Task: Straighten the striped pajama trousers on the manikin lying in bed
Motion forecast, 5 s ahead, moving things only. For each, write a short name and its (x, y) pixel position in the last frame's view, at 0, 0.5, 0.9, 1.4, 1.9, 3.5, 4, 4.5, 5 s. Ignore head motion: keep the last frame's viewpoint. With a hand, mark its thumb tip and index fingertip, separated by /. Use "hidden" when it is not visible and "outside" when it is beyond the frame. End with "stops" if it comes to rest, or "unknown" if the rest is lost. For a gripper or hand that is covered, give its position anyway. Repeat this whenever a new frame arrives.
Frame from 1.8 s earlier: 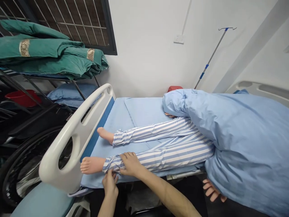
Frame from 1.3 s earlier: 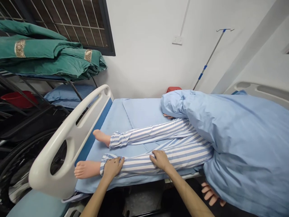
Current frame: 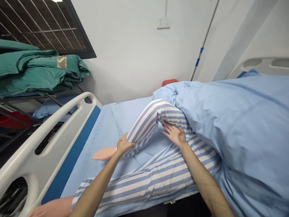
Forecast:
manikin leg: (151, 116) (132, 131) (141, 119) (144, 118) (134, 129) (135, 144) (134, 147) stops
manikin leg: (144, 183) (144, 183) (144, 183) (144, 183) (144, 183) (144, 183) (141, 184) (138, 178) (158, 163)
striped pajama trousers: (167, 157) (166, 159) (166, 156) (168, 158) (164, 159) (162, 159) (164, 161) (159, 165) (165, 158)
left hand: (134, 143)/(131, 137) (96, 139)/(99, 131) (115, 140)/(114, 133) (120, 141)/(119, 134) (99, 140)/(101, 131) (105, 158)/(108, 146) (98, 205)/(108, 185) (88, 199)/(97, 179) (121, 185)/(120, 168)
right hand: (178, 127)/(169, 121) (166, 129)/(162, 130) (174, 126)/(167, 124) (176, 125)/(168, 124) (171, 126)/(164, 127) (158, 140)/(161, 142) (176, 201)/(176, 202) (185, 185)/(181, 183) (209, 182)/(194, 179)

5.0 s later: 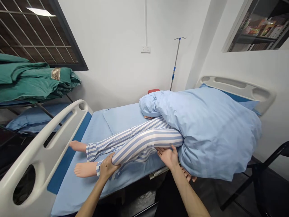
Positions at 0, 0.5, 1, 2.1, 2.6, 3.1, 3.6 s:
manikin leg: (142, 142) (130, 151) (130, 153) (133, 150) (132, 154) (140, 151) (135, 160)
striped pajama trousers: (147, 139) (142, 142) (142, 143) (140, 141) (142, 143) (145, 142) (145, 144)
left hand: (117, 163)/(115, 153) (96, 163)/(99, 152) (97, 166)/(101, 154) (99, 158)/(101, 146) (98, 167)/(101, 156) (112, 166)/(112, 155) (92, 181)/(99, 167)
right hand: (169, 144)/(163, 145) (162, 148)/(159, 149) (162, 148)/(159, 149) (164, 147)/(160, 148) (166, 149)/(162, 150) (171, 148)/(165, 148) (156, 160)/(155, 159)

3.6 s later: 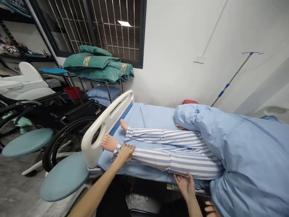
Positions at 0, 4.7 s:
left hand: (129, 156)/(134, 148) (124, 151)/(125, 152)
right hand: (186, 173)/(183, 172) (122, 158)/(121, 151)

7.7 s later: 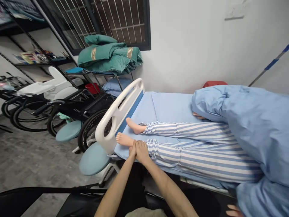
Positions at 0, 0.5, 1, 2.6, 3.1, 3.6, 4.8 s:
left hand: (136, 141)/(139, 145) (127, 124)/(129, 121) (134, 118)/(132, 121) (130, 120)/(129, 120) (132, 120)/(131, 121) (128, 122)/(127, 122) (123, 129)/(123, 131)
right hand: (136, 151)/(136, 142) (138, 144)/(140, 135) (135, 133)/(139, 126) (138, 136)/(138, 125) (137, 136)/(137, 126) (137, 136)/(137, 126) (135, 149)/(136, 141)

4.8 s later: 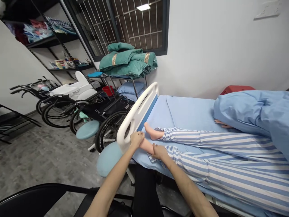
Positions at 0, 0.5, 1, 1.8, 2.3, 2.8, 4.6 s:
striped pajama trousers: (219, 159) (219, 159) (219, 159) (226, 163) (223, 161) (221, 160) (218, 159)
right hand: (152, 155)/(153, 147) (153, 155)/(153, 147) (153, 156)/(153, 147) (153, 139)/(152, 137) (166, 129)/(165, 129) (145, 128)/(145, 126) (167, 120)/(168, 125)

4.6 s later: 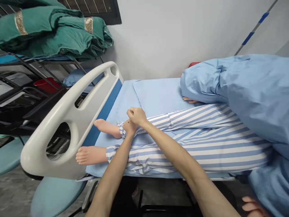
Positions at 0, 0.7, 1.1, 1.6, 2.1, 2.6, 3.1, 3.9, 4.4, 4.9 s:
left hand: (132, 120)/(133, 122) (135, 118)/(137, 123) (134, 108)/(135, 115) (138, 113)/(140, 114) (139, 112)/(140, 118) (143, 110)/(143, 116) (152, 110)/(152, 116) (160, 108)/(162, 112) (165, 101)/(167, 109) (169, 107)/(170, 113)
right hand: (127, 111)/(130, 117) (135, 112)/(140, 117) (137, 110)/(140, 117) (138, 110)/(141, 116) (147, 88)/(152, 99) (149, 108)/(151, 115) (152, 104)/(155, 111) (161, 101)/(163, 109) (171, 99)/(171, 110) (173, 97)/(175, 107)

